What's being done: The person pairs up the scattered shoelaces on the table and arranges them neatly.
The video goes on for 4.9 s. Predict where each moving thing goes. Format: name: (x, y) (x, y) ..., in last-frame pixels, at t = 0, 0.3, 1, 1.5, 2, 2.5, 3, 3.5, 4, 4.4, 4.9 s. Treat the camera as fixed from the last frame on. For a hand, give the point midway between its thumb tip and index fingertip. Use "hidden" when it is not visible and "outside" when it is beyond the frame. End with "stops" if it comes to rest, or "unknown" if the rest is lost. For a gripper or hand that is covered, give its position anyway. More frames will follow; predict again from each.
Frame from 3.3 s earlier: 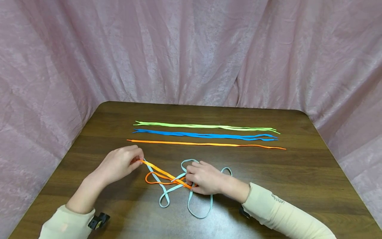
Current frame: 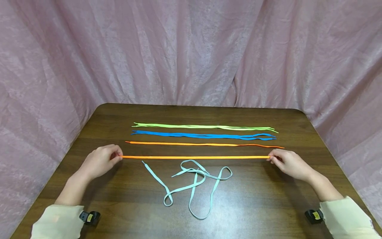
orange shoelace: (204, 157) (203, 157) (205, 156) (206, 156) (207, 151) (206, 147) (206, 146) (206, 146) (205, 146) (205, 146) (201, 145)
left hand: (121, 158) (119, 157) (120, 154) (123, 153) (124, 146) (125, 143) (128, 142) (128, 143) (127, 143) (126, 142) (134, 144)
right hand: (267, 159) (273, 158) (284, 157) (284, 156) (283, 151) (280, 146) (280, 147) (279, 147) (278, 148) (276, 145) (255, 145)

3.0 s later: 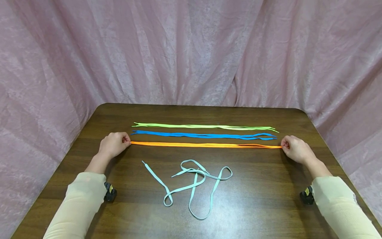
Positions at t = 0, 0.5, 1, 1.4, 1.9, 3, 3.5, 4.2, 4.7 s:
left hand: (128, 142) (128, 143) (127, 143) (126, 142) (134, 144) (152, 160) (157, 169) (150, 167) (148, 166)
right hand: (281, 147) (279, 147) (279, 148) (277, 145) (256, 145) (207, 157) (195, 159) stops

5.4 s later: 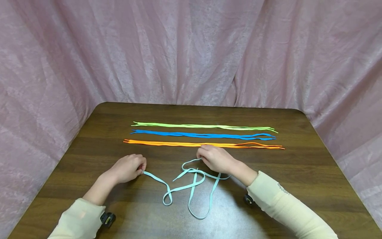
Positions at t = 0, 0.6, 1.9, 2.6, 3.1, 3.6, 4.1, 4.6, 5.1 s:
pale mint shoelace: (192, 185) (192, 184) (201, 172) (201, 166) stops
left hand: (141, 170) (135, 169) (126, 168) (123, 167) (124, 167) stops
right hand: (199, 158) (212, 157) (265, 161) (281, 161) (281, 164) (277, 166) (272, 165) (251, 162) (228, 162)

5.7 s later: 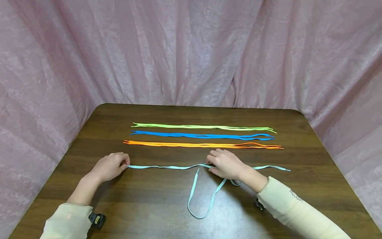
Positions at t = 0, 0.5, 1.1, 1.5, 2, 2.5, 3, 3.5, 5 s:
pale mint shoelace: (203, 165) (202, 166) (201, 159) (201, 158) (203, 160) (202, 160) (201, 159) (203, 158) (204, 156)
pale mint shoelace: (214, 194) (214, 194) (215, 194) (216, 193) (217, 192) (219, 190) stops
left hand: (126, 166) (126, 166) (124, 163) (123, 161) (121, 160) (119, 159) (117, 157) (120, 156) (128, 153)
right hand: (207, 167) (207, 165) (213, 159) (227, 157) (249, 159) (265, 160) (277, 158) (279, 157) (281, 157)

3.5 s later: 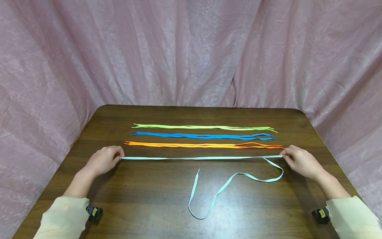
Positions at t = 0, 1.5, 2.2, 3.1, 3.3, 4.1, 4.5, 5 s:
left hand: (121, 157) (129, 154) (133, 150) (166, 161) (172, 164) (193, 178) (195, 182) (193, 183)
right hand: (279, 156) (282, 157) (280, 156) (270, 165) (273, 166) (272, 164) (272, 162) (271, 162)

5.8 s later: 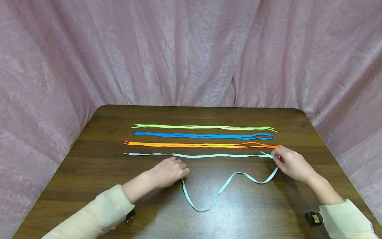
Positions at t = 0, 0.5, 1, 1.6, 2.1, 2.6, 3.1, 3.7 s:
pale mint shoelace: (221, 189) (217, 181) (211, 168) (208, 159) (207, 160) (206, 161) (206, 159) (207, 158)
left hand: (181, 173) (159, 166) (140, 161) (129, 160) (125, 159) (123, 159) (125, 156) (127, 154)
right hand: (272, 158) (273, 156) (277, 155) (278, 157) (282, 159) (283, 161) (284, 159) (284, 158)

